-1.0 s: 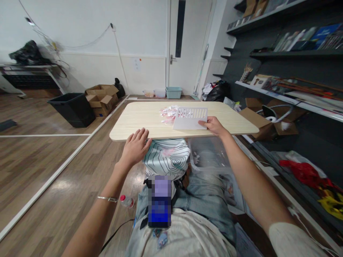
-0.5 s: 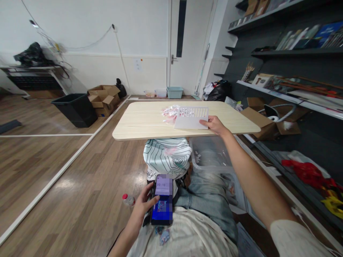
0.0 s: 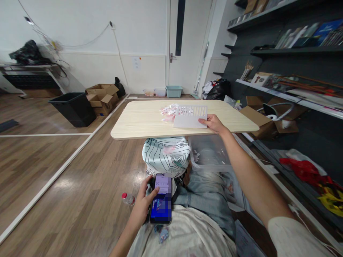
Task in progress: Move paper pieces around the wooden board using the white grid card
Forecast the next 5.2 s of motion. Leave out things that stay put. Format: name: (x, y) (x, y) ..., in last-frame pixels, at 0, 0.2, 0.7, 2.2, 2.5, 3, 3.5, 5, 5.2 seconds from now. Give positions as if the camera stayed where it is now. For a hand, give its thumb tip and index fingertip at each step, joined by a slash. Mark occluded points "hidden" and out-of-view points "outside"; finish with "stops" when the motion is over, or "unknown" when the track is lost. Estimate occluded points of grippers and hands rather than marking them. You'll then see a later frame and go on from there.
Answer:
left hand: (157, 186)/(153, 176) (161, 187)/(155, 175) (160, 191)/(155, 174) (161, 204)/(155, 174) (160, 200)/(155, 174) (159, 201)/(154, 174) (156, 191)/(156, 175) (128, 126)/(130, 138) (124, 125)/(128, 139)

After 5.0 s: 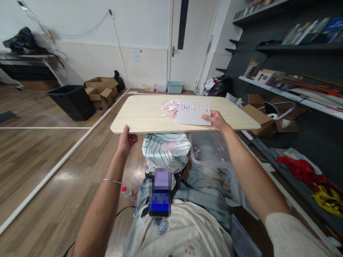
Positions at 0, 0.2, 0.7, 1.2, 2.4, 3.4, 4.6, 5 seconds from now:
left hand: (128, 120)/(130, 133) (124, 119)/(129, 134) (147, 171)/(150, 165) (161, 190)/(157, 172) (159, 193)/(157, 172) (129, 125)/(139, 131) (128, 119)/(135, 131) (129, 120)/(134, 132)

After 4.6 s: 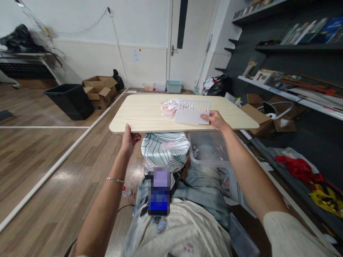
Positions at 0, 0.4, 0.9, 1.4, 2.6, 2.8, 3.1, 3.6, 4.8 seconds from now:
left hand: (127, 119)/(135, 130) (128, 119)/(133, 131) (128, 119)/(135, 129) (128, 119)/(135, 130) (131, 121)/(130, 135) (131, 120)/(130, 135) (128, 120)/(131, 134) (129, 122)/(128, 135) (127, 121)/(128, 136)

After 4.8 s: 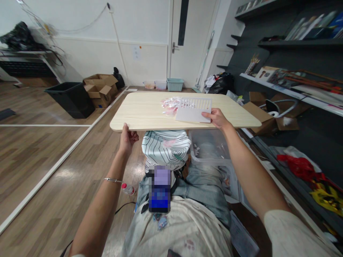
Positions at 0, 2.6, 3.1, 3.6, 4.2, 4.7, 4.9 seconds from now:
left hand: (127, 119)/(129, 134) (159, 189)/(152, 178) unknown

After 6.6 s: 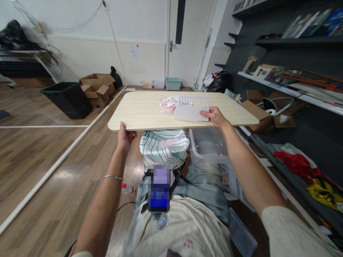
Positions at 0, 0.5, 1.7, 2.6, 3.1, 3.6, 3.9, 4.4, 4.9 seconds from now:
right hand: (198, 114)/(198, 111) (198, 114)/(198, 110) (199, 113)/(198, 110) (199, 109)/(201, 108) (202, 107)/(206, 106) (201, 110)/(204, 107) stops

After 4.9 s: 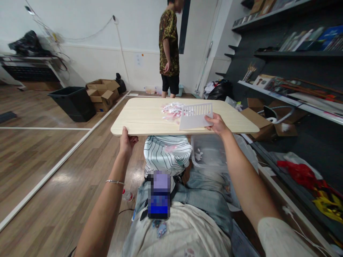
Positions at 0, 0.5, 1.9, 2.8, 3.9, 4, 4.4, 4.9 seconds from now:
white grid card: (196, 116) (196, 116) (197, 119) (193, 124) (205, 107) (206, 106) (201, 113) (199, 114)
right hand: (202, 118)/(205, 117) (202, 119)/(203, 118) (204, 121)/(205, 121) (199, 130)/(195, 122) (206, 114)/(208, 113) (208, 111)/(209, 111) (207, 113)/(206, 113) (204, 118)/(206, 117)

